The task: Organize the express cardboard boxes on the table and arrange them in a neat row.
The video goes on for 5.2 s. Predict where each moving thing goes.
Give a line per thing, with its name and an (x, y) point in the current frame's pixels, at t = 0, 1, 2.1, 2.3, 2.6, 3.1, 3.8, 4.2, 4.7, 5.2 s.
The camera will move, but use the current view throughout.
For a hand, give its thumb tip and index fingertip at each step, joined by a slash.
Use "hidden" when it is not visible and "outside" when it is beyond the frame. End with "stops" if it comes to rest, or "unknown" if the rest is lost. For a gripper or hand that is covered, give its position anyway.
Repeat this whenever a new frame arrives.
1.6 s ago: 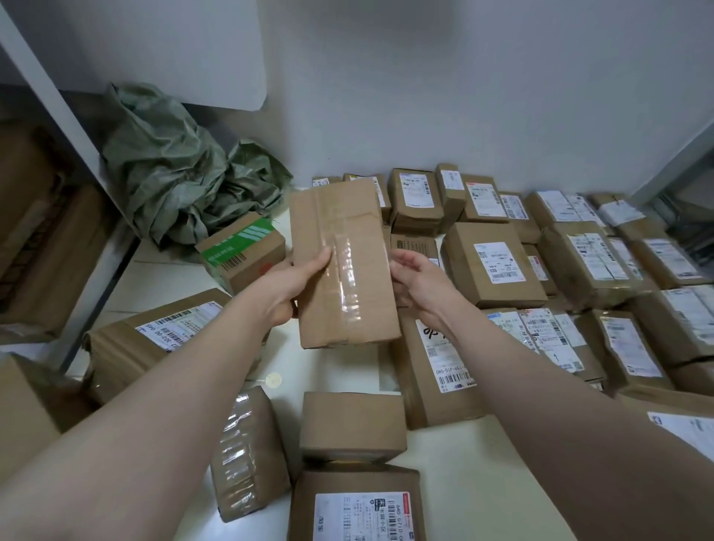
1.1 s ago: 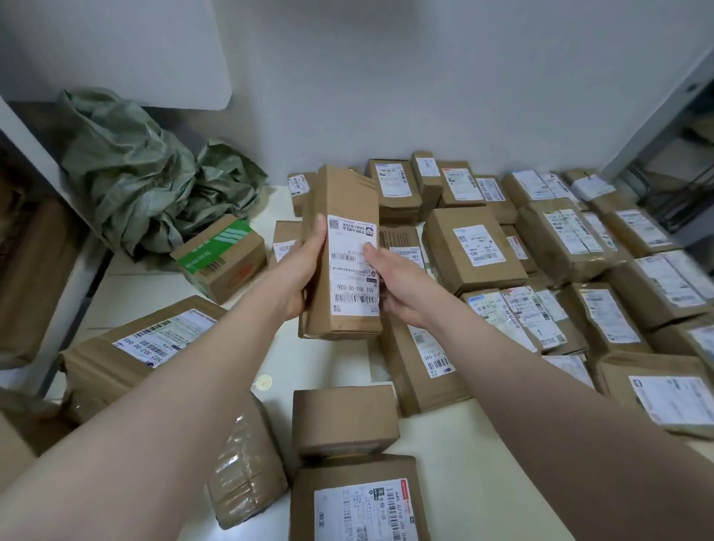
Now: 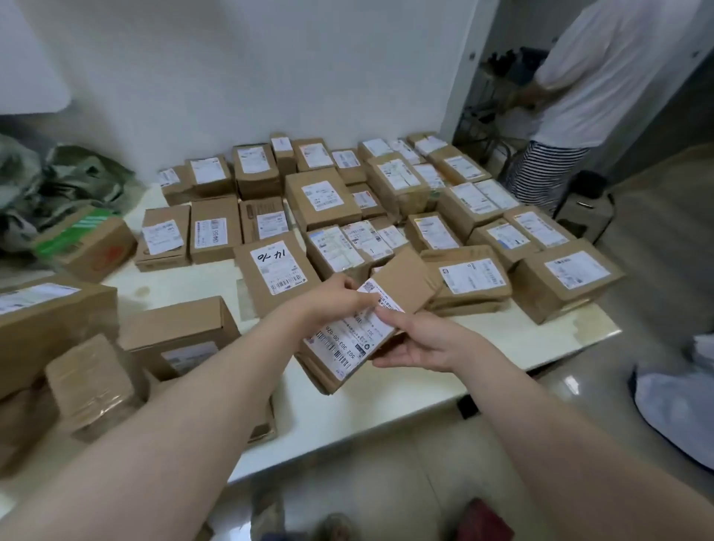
long brown box with clear tape and side label: (366, 318) (481, 331) stops
small box with green tape: (87, 243) (87, 243) (98, 237) (98, 242) (110, 214) (181, 269) (219, 274) stops
large brown box with white label: (47, 323) (47, 323) (47, 323) (47, 323) (47, 323) (47, 323) (47, 323) (76, 300) (111, 256) (98, 240)
left hand: (386, 293)/(363, 292) (408, 289)/(404, 271) (96, 251)/(46, 225) (87, 244)/(53, 223) (44, 204)/(71, 214) (149, 252)/(158, 263) (48, 249)/(36, 249) (11, 243)/outside (51, 254)/(53, 239) (51, 254)/(17, 250)
right hand: (371, 314)/(366, 322) (431, 356)/(421, 353) (127, 241)/(134, 248) (134, 237)/(141, 244) (93, 194)/(100, 218) (157, 258)/(178, 259) (134, 267)/(144, 276) (58, 246)/(83, 273) (93, 242)/(122, 234) (91, 236)/(103, 238)

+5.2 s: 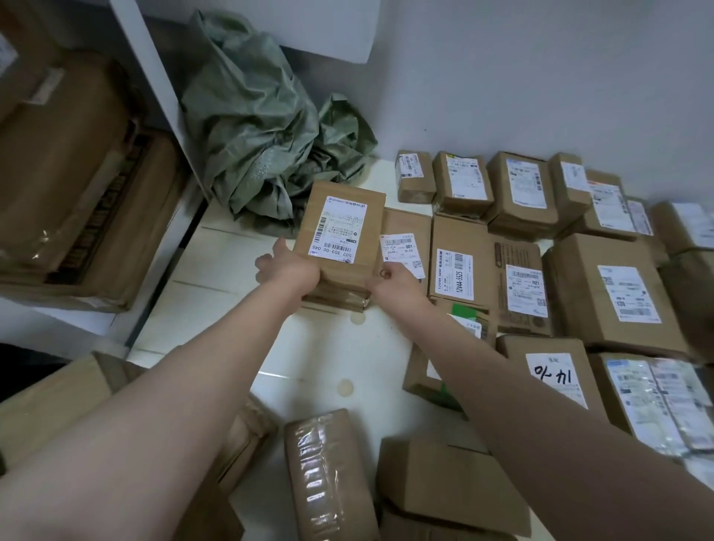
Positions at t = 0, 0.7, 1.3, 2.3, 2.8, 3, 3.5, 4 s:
small box wrapped in glossy tape: (330, 477) (330, 477) (311, 341) (322, 327) (290, 353) (292, 344) (301, 352) (301, 374)
small plain brown box with white label: (452, 485) (452, 485) (421, 374) (379, 355) stops
left hand: (312, 263)/(277, 238) (399, 456)/(315, 404) (313, 350)/(236, 292) (308, 361)/(309, 276) (270, 344)/(270, 305) (262, 353)/(273, 302) (307, 348)/(297, 314) (411, 505)/(376, 469)
right hand: (370, 273)/(371, 268) (429, 526)/(401, 406) (438, 361)/(478, 347) (367, 361)/(350, 381) (318, 350)/(299, 365) (297, 385)/(299, 377) (350, 394)/(335, 400) outside/(520, 537)

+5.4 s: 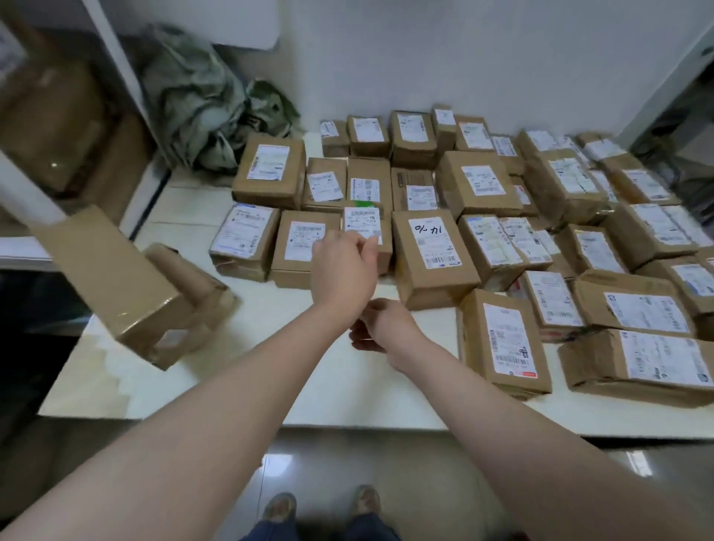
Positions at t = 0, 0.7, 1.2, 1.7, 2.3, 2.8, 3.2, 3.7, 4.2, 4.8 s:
brown box with red writing and yellow-marked label: (117, 284) (196, 269) (365, 299) (395, 351) (397, 356) (428, 364) (445, 357) stops
worn brown box with red-marked label: (195, 288) (195, 288) (195, 288) (195, 288) (195, 288) (195, 288) (195, 288) (163, 291) (235, 325) (278, 315)
left hand: (370, 233)/(368, 253) (73, 264)/(71, 270) (287, 267)/(317, 289) (377, 347)/(370, 340) (368, 376)/(386, 372) (397, 371)/(409, 370) (364, 335)/(363, 320) (152, 304)/(109, 284) (191, 321)/(199, 337) (257, 290)/(257, 312)
right hand: (357, 310)/(354, 315) (191, 290)/(215, 277) (354, 377)/(407, 326) (417, 376)/(399, 386) (429, 406)/(435, 405) (430, 436)/(432, 431) (371, 410)/(371, 418) (234, 312)/(249, 299) (262, 287)/(252, 322) (279, 333)/(285, 348)

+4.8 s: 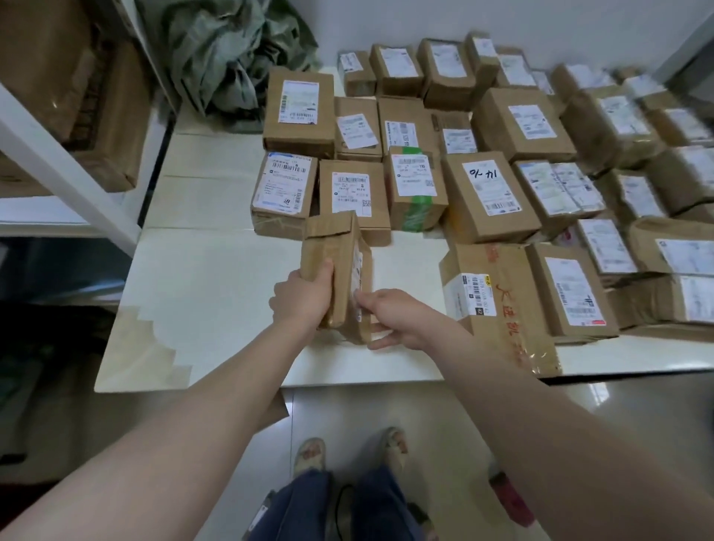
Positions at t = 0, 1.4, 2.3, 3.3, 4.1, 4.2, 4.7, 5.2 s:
worn brown box with red-marked label: (337, 276) (420, 291) (421, 298) stops
small narrow brown box with white label: (261, 515) (261, 515) (261, 515) (261, 515) (239, 535) outside (153, 508) (256, 355)
flat brown mailer box: (274, 411) (274, 411) (274, 411) (248, 424) (262, 481) (252, 488) (256, 490) (330, 319)
left hand: (329, 251)/(319, 273) (354, 332)/(360, 328) (282, 470)/(282, 475) (263, 491)/(240, 524) (261, 512)/(233, 530) (249, 521)/outside (215, 489)/(145, 503) (301, 380)/(287, 337)
right hand: (351, 295)/(354, 309) (397, 298)/(393, 294) (304, 445)/(318, 452) (271, 430)/(259, 401) (268, 501)/(282, 464) (256, 509)/(274, 468) (256, 464)/(248, 488) (349, 327)/(337, 338)

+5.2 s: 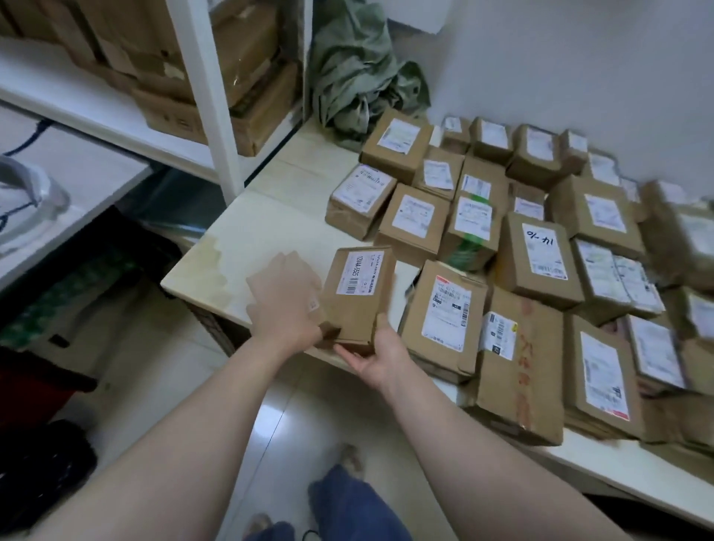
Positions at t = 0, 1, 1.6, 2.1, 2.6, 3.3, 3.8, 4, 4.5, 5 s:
small narrow brown box with white label: (290, 290) (326, 259) (324, 274) stops
flat brown mailer box: (357, 294) (371, 289) (366, 302) stops
left hand: (315, 328)/(318, 289) (321, 293)/(324, 244) (428, 487)/(441, 497) outside outside outside outside outside outside outside
right hand: (370, 310)/(356, 319) (364, 333)/(368, 332) (376, 529)/(372, 516) outside outside outside outside outside outside outside

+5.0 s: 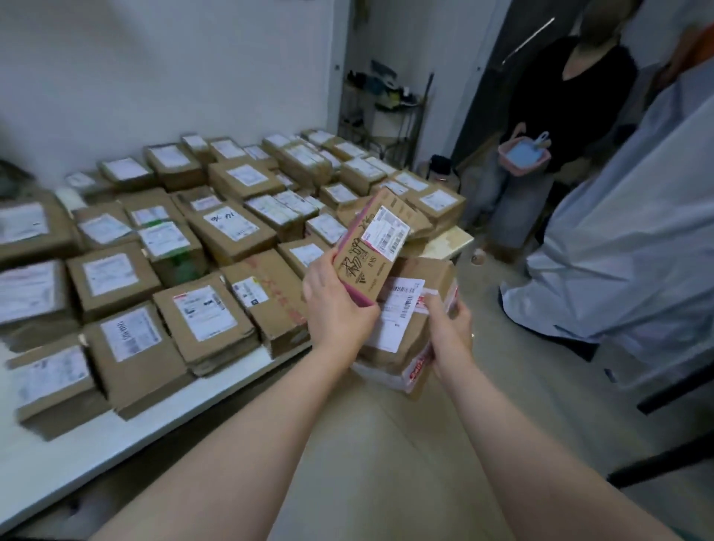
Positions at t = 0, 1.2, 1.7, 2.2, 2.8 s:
pink and brown box: (373, 245) outside outside outside outside
brown box with red-and-white tape: (404, 321) outside (15, 355) (21, 352) outside
left hand: (372, 302)/(334, 250) outside outside outside outside
right hand: (420, 292)/(446, 293) outside outside/(6, 299) outside outside

